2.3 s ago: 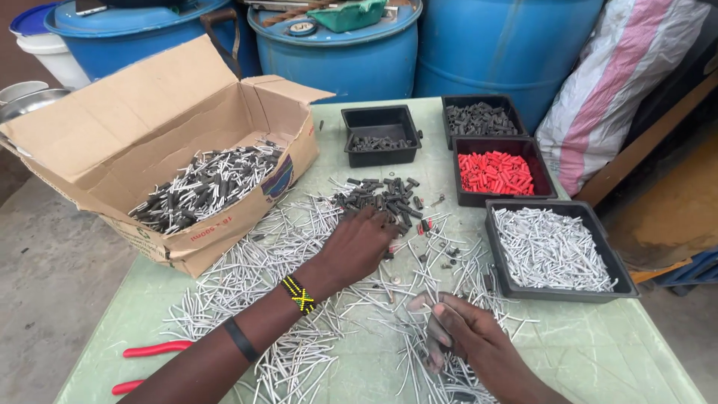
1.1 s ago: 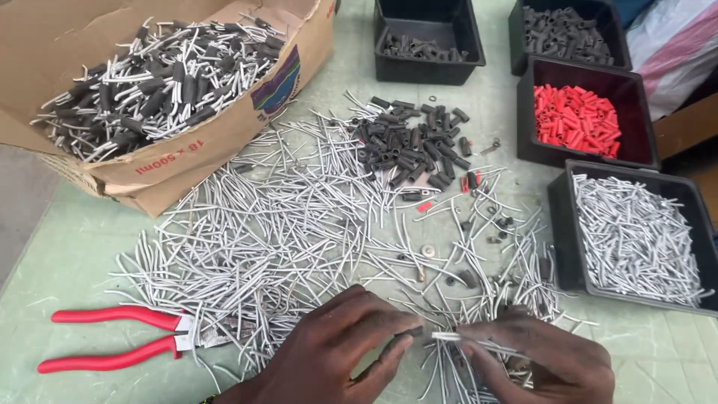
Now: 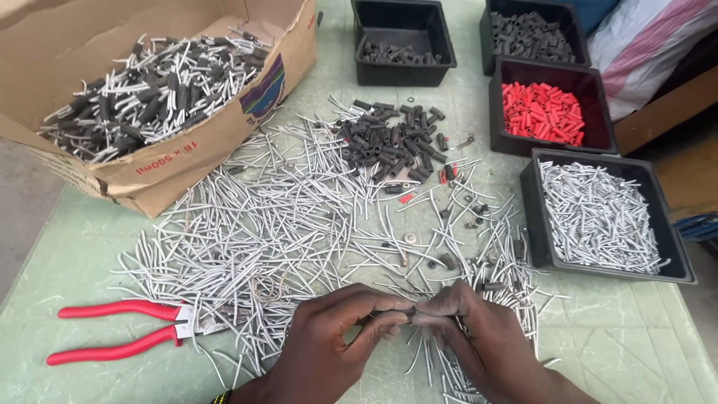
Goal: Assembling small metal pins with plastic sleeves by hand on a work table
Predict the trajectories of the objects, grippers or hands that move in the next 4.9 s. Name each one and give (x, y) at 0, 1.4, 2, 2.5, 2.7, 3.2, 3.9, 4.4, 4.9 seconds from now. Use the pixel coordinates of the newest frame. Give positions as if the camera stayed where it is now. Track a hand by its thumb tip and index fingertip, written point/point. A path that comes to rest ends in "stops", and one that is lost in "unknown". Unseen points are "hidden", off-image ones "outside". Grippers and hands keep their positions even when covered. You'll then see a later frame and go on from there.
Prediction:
black plastic sleeve: (411, 313) (382, 277) (377, 272) (382, 281) (384, 284) (389, 289) (351, 242) hidden hidden
small bunch of metal pins: hidden (401, 276) (399, 270) (406, 278) (402, 284) (411, 286) (373, 242) hidden hidden
left hand: (399, 317)/(406, 305) (371, 282)/(382, 268) (370, 282)/(373, 266) (381, 290)/(379, 273) (380, 294)/(380, 279) (391, 300)/(389, 284) (349, 252)/(358, 233) (236, 174)/(267, 143) (321, 192)/(323, 198)
right hand: (432, 322)/(423, 317) (455, 269)/(443, 268) (442, 270)/(427, 265) (429, 286)/(431, 272) (426, 291)/(442, 273) (431, 295)/(429, 283) (430, 308)/(429, 244) (440, 364)/(422, 307) (429, 352)/(412, 318)

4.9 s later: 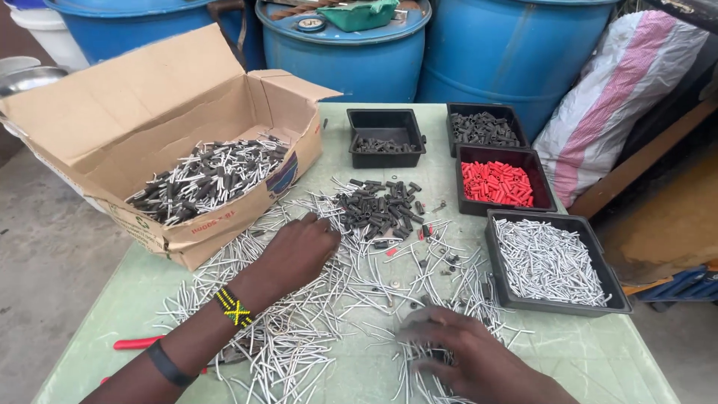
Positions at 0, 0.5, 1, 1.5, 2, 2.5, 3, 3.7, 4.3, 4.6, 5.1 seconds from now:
black plastic sleeve: hidden hidden hidden hidden hidden hidden hidden (372, 311) (375, 312) (373, 312) (386, 331)
small bunch of metal pins: hidden hidden (416, 304) (429, 307) (419, 323) (416, 296) (402, 305) (401, 315) (400, 320) (399, 319) (395, 331)
left hand: (324, 246)/(326, 251) (384, 260)/(382, 255) (408, 303)/(402, 285) (386, 291)/(385, 290) (419, 305)/(410, 297) (336, 239)/(355, 224) (326, 245)/(351, 235) (361, 313)/(375, 306) (366, 317)/(376, 306) (365, 317)/(376, 307) (379, 335)/(382, 321)
right hand: (410, 369)/(395, 339) (420, 317)/(412, 299) (418, 319)/(409, 293) (441, 296)/(428, 286) (424, 318)/(412, 312) (435, 306)/(422, 308) (421, 316)/(410, 311) (418, 325)/(419, 309) (418, 332)/(420, 320) (417, 333)/(418, 321) (406, 345)/(401, 329)

